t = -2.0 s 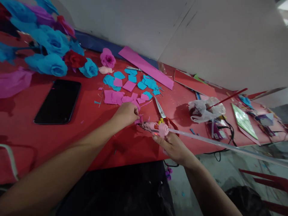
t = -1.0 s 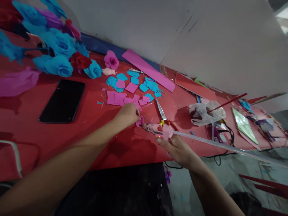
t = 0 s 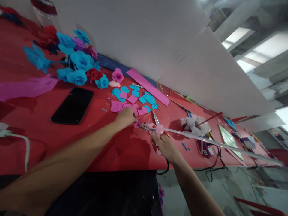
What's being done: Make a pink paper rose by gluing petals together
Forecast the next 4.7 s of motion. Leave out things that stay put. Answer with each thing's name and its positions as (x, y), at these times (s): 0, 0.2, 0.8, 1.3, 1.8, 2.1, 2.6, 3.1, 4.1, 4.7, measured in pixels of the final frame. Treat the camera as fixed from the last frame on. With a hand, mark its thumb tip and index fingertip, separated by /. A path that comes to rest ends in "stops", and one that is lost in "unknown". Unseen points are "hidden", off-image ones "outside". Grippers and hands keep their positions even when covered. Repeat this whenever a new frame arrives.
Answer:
pink hot glue gun: (154, 128) (153, 127) (153, 129) (155, 127) (155, 127) (156, 127) (153, 126) (151, 128) (170, 119) (170, 119)
pink paper rose bud on a toothpick: (137, 122) (137, 122) (137, 123) (137, 123) (137, 123) (137, 123) (137, 123) (137, 123) (138, 112) (150, 104)
left hand: (138, 120)/(136, 121) (138, 120)/(136, 121) (137, 120)/(136, 121) (136, 121)/(135, 121) (137, 121)/(136, 121) (137, 121)/(135, 121) (137, 121)/(136, 121) (137, 121)/(136, 121) (140, 111)/(136, 110) (143, 105)/(143, 105)
right hand: (152, 132)/(153, 142) (150, 132)/(152, 142) (150, 134)/(157, 147) (151, 134)/(161, 144) (151, 133)/(161, 143) (152, 133)/(163, 143) (150, 132)/(158, 141) (149, 134)/(157, 144) (141, 109)/(137, 110) (158, 102)/(154, 102)

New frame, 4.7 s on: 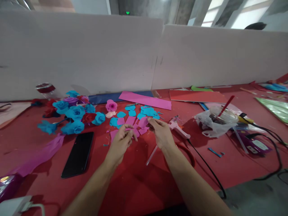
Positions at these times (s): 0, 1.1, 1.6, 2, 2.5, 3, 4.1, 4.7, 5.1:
pink paper rose bud on a toothpick: (142, 124) (140, 127) (140, 126) (140, 128) (139, 131) (139, 129) (130, 131) stops
left hand: (134, 130)/(135, 128) (137, 131)/(137, 129) (137, 130)/(137, 129) (138, 132)/(139, 132) (137, 133)/(137, 134) (138, 134)/(138, 134) (131, 129)/(129, 130) (131, 131)/(127, 133) (131, 130)/(127, 133)
right hand: (149, 119)/(146, 120) (145, 121)/(144, 123) (145, 121)/(144, 122) (142, 123)/(142, 124) (141, 125)/(141, 128) (142, 124)/(140, 126) (133, 135)/(128, 135) (132, 137)/(126, 136) (132, 137)/(126, 138)

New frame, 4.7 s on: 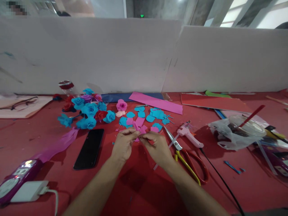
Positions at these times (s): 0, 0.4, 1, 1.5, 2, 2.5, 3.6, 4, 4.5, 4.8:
pink paper rose bud on a toothpick: (139, 135) (140, 135) (140, 136) (142, 133) (144, 133) (143, 132) (144, 130) (144, 130) (140, 130) (140, 129)
left hand: (141, 132)/(137, 134) (142, 132)/(137, 134) (143, 134)/(136, 136) (145, 139)/(139, 139) (147, 140)/(143, 140) (145, 138)/(140, 137) (144, 135)/(142, 134) (143, 133)/(142, 130) (141, 130)/(141, 130) (143, 132)/(142, 133)
right hand: (141, 139)/(135, 137) (142, 139)/(135, 139) (140, 141)/(135, 140) (146, 134)/(143, 132) (146, 134)/(146, 137) (155, 132)/(152, 124) (138, 144)/(136, 141) (139, 140)/(136, 142) (140, 140)/(136, 140) (139, 142)/(135, 147)

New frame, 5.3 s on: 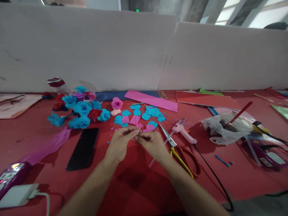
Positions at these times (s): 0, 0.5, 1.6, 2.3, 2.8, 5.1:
pink hot glue gun: (181, 129) (181, 129) (182, 130) (188, 125) (162, 138) hidden
left hand: (139, 131)/(139, 129) (142, 132)/(143, 133) (140, 131)/(139, 129) (137, 131)/(136, 127) (138, 130)/(137, 129) (136, 130)/(134, 129)
right hand: (137, 136)/(135, 140) (144, 130)/(141, 132) (178, 128)/(175, 125) (185, 130)/(186, 127) (157, 144)/(154, 144) unknown

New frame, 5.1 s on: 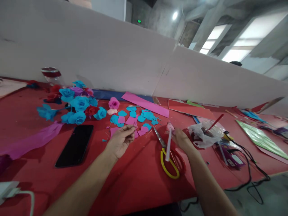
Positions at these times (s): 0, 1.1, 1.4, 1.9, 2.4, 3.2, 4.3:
pink paper rose bud on a toothpick: (135, 124) (135, 127) (136, 128) stops
left hand: (136, 129)/(133, 128) (136, 128)/(134, 126) (137, 128)/(134, 127) (137, 129)/(134, 128) (137, 129)/(133, 129) (137, 130)/(132, 131) (140, 134)/(135, 132)

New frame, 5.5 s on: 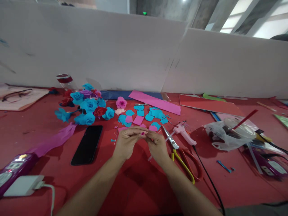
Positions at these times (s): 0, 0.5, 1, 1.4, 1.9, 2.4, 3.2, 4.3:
pink paper rose bud on a toothpick: (143, 133) (143, 131) (145, 126) (141, 128) (142, 128) (130, 119) (129, 129) (129, 127)
left hand: (145, 134)/(146, 133) (144, 133)/(148, 131) (143, 130)/(145, 124) (142, 129)/(142, 128) (143, 130)/(143, 130) (133, 124)/(132, 125) (132, 132)/(132, 132) (135, 131)/(133, 130)
right hand: (142, 135)/(137, 138) (142, 135)/(139, 141) (144, 133)/(140, 136) (141, 135)/(140, 142) (142, 133)/(140, 138) (155, 126)/(152, 126) (146, 135)/(145, 135) (144, 131)/(143, 132)

